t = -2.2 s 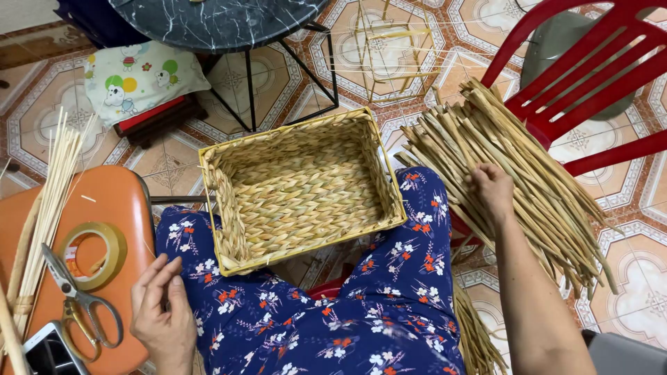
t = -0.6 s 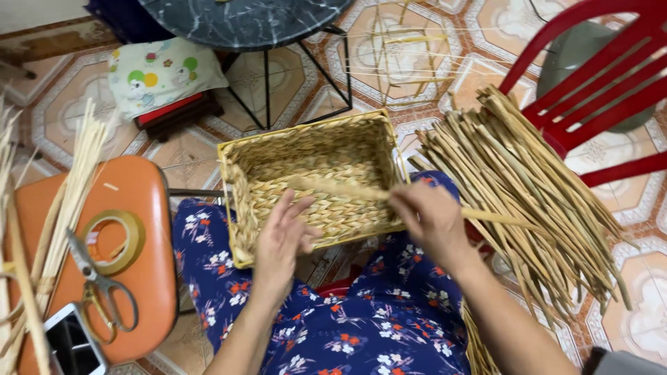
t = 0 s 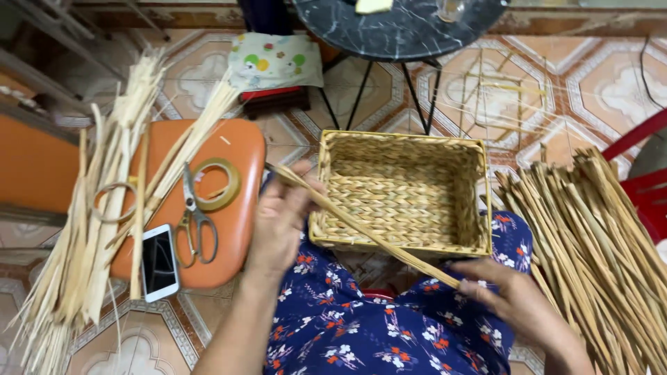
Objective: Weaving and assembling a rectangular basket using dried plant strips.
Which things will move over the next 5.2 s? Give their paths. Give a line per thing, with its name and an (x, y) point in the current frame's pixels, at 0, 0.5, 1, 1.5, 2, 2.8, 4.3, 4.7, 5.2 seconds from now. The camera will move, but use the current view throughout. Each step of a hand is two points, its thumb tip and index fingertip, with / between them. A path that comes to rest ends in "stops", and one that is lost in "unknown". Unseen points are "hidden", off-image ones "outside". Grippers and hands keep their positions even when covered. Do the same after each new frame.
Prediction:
dried plant strips: (365, 229) (381, 246) (377, 236) (380, 236) (386, 235) (390, 234) (239, 248) (396, 201) (287, 190)
left hand: (301, 188)/(307, 170) (345, 228)/(344, 217) (365, 235)/(364, 231) (374, 239)/(372, 239) (382, 236)/(379, 230) (374, 235)/(374, 234) (133, 180)/(145, 144) (407, 225)/(420, 210) (289, 173)/(305, 175)
right hand: (462, 287)/(451, 265) (375, 240)/(379, 233) (377, 235)/(380, 228) (380, 238)/(390, 235) (394, 230)/(395, 231) (427, 204)/(424, 201) outside (517, 191)/(509, 174) (588, 242)/(599, 241)

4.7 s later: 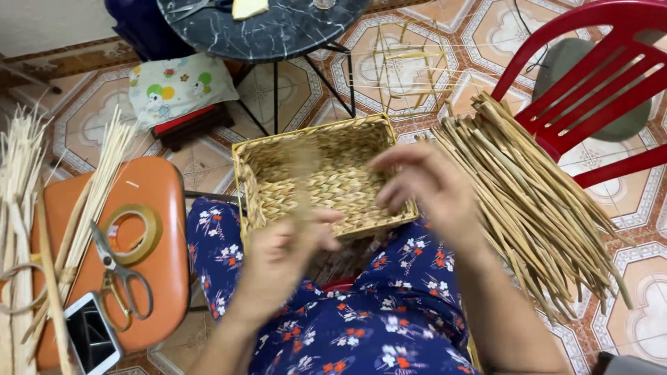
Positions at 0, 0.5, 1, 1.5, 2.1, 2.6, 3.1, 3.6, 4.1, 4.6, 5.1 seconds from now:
dried plant strips: (299, 214) (180, 240) (178, 244) (181, 243) (183, 243) (184, 247) (182, 247) (234, 221) (263, 242) (256, 268) (264, 258)
dried plant stalk: hidden hidden hidden hidden hidden hidden hidden (419, 150) (311, 242) (320, 251) (305, 246)
left hand: (315, 235)/(327, 214) (174, 223)/(198, 217) (180, 225)/(199, 215) (185, 224)/(204, 214) (192, 224)/(210, 215) (194, 228)/(213, 218) (190, 229)/(210, 219) (250, 217)/(260, 207) (288, 222)/(289, 214) (280, 242)/(276, 230) (292, 235)/(289, 235)
right hand: (412, 166)/(402, 152) (518, 177)/(528, 173) (519, 169)/(525, 164) (511, 169)/(513, 169) (485, 170)/(488, 171) (517, 162)/(515, 163) (508, 150)/(507, 148) (424, 150)/(429, 142) (309, 233)/(304, 213) (296, 232)/(296, 217) (292, 230)/(291, 221)

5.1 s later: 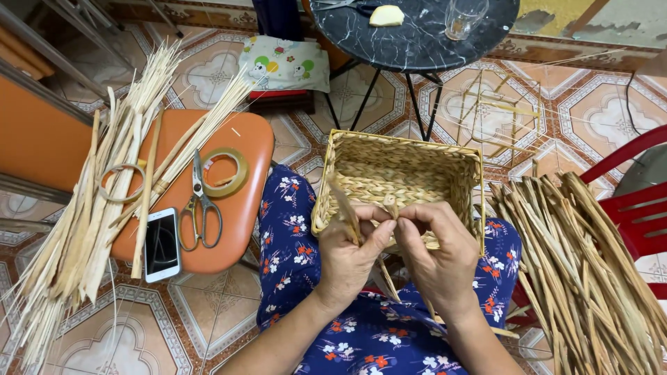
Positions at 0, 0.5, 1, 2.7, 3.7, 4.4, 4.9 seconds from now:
metal scissors: (199, 198) (199, 198) (199, 198) (199, 198) (199, 198) (215, 212) (370, 190)
dried plant strips: (357, 234) (362, 233) (352, 226) (155, 184) (79, 229) (243, 251) (287, 256)
dried plant stalk: (404, 237) (406, 239) (398, 252) (234, 306) hidden hidden hidden
left hand: (391, 224)/(387, 223) (396, 225)/(383, 216) (383, 218)/(382, 213) (200, 158)/(215, 147) (73, 199)/(126, 187) (247, 236)/(270, 230) (300, 253)/(304, 255)
right hand: (402, 219)/(407, 210) (411, 207)/(411, 204) (391, 219)/(394, 211) (576, 185)/(547, 172) (242, 234)/(231, 232) (264, 248)/(274, 230) (340, 223)/(344, 190)

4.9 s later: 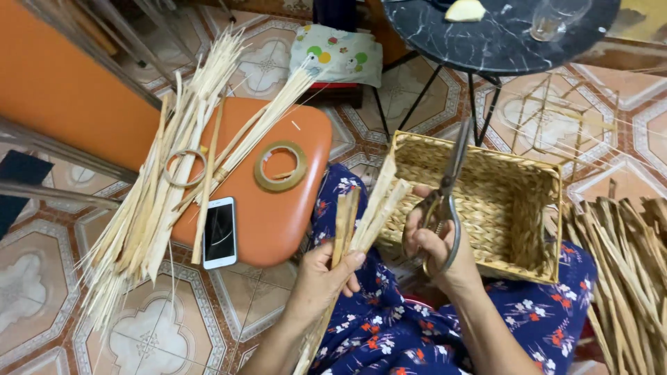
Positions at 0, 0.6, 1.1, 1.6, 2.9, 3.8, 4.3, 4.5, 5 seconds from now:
metal scissors: (444, 198) (483, 207) (441, 271) (442, 265) (538, 278) (538, 286) (533, 251) (532, 246) (522, 219)
dried plant strips: (342, 255) (382, 250) (402, 243) (407, 244) (385, 241) (403, 241) (395, 239) (401, 240) (424, 255)
left hand: (357, 254)/(359, 256) (408, 246)/(409, 238) (421, 233)/(416, 229) (427, 236)/(422, 229) (409, 264)/(407, 265) (425, 263)/(420, 266) (419, 253)/(417, 253) (425, 247)/(426, 243) (435, 265)/(439, 246)
right hand: (408, 229)/(411, 193) (439, 226)/(452, 194) (416, 277)/(432, 239) (418, 275)/(428, 242) (559, 327)/(513, 261) (536, 333)/(509, 268) (515, 285)/(509, 246) (505, 264)/(509, 236) (476, 230)/(497, 207)

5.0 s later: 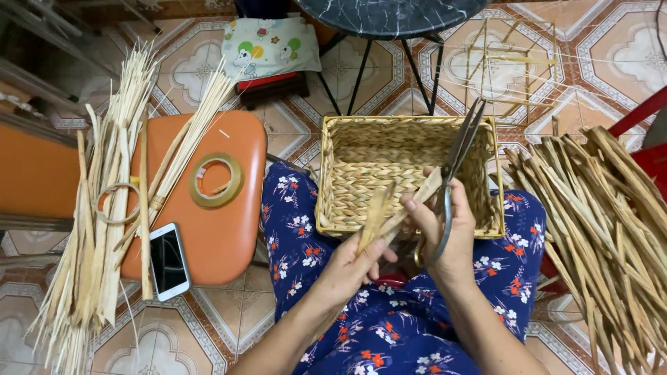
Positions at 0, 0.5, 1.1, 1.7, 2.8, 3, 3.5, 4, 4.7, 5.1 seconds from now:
metal scissors: (446, 182) (427, 190) (453, 174) (392, 236) (490, 220) (485, 228) (479, 237) (458, 204) (433, 196) (476, 168)
dried plant strips: (370, 237) (361, 241) (368, 232) (355, 220) (327, 226) (331, 231) (337, 233) (367, 224) (364, 232) (368, 237)
left hand: (383, 245)/(388, 224) (371, 237)/(381, 245) (391, 237)/(390, 226) (374, 215)/(370, 213) (346, 236)/(347, 232) (353, 242)/(352, 241) (356, 246)/(354, 248) (382, 230)/(385, 209) (377, 225)/(383, 213) (386, 243)/(385, 240)
right hand: (410, 202)/(428, 174) (401, 215)/(407, 182) (415, 196)/(430, 166) (376, 257)/(386, 219) (501, 269)/(476, 216) (513, 276)/(473, 219) (502, 278)/(464, 232) (423, 234)/(435, 195) (400, 214)/(412, 182) (435, 184)/(455, 156)

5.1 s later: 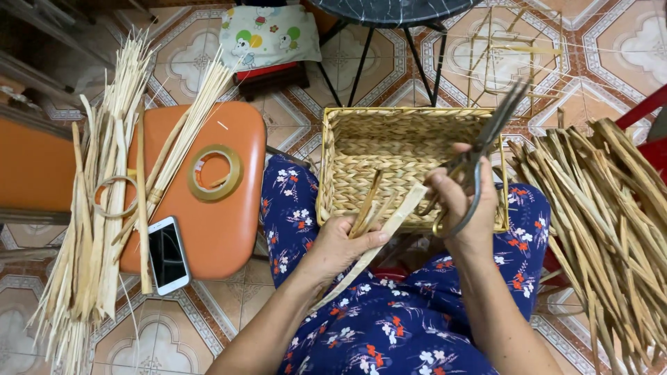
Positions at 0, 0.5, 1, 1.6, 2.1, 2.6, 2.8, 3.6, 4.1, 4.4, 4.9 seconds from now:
metal scissors: (475, 161) (397, 231) (396, 227) (495, 200) (491, 216) (493, 219) (484, 191) (427, 189) (412, 213) (389, 232) (393, 227)
dried plant strips: (367, 231) (362, 216) (365, 217) (325, 220) (329, 223) (333, 226) (341, 220) (377, 219) (356, 214) (360, 212) (364, 212)
left hand: (385, 237)/(384, 234) (377, 214)/(374, 215) (380, 217)/(378, 219) (347, 224)/(348, 224) (353, 238)/(352, 240) (358, 238)/(354, 242) (362, 228)/(365, 228) (387, 231)/(391, 213) (370, 211)/(372, 198) (373, 209)/(371, 198) (378, 213)/(376, 200)
right hand: (434, 177)/(455, 149) (381, 244)/(387, 215) (379, 243)/(384, 218) (498, 241)/(485, 189) (512, 261)/(475, 203) (509, 259)/(475, 218) (471, 228)/(470, 189) (395, 208)/(410, 177) (392, 227)/(398, 202) (371, 240)/(375, 218) (375, 239)/(380, 217)

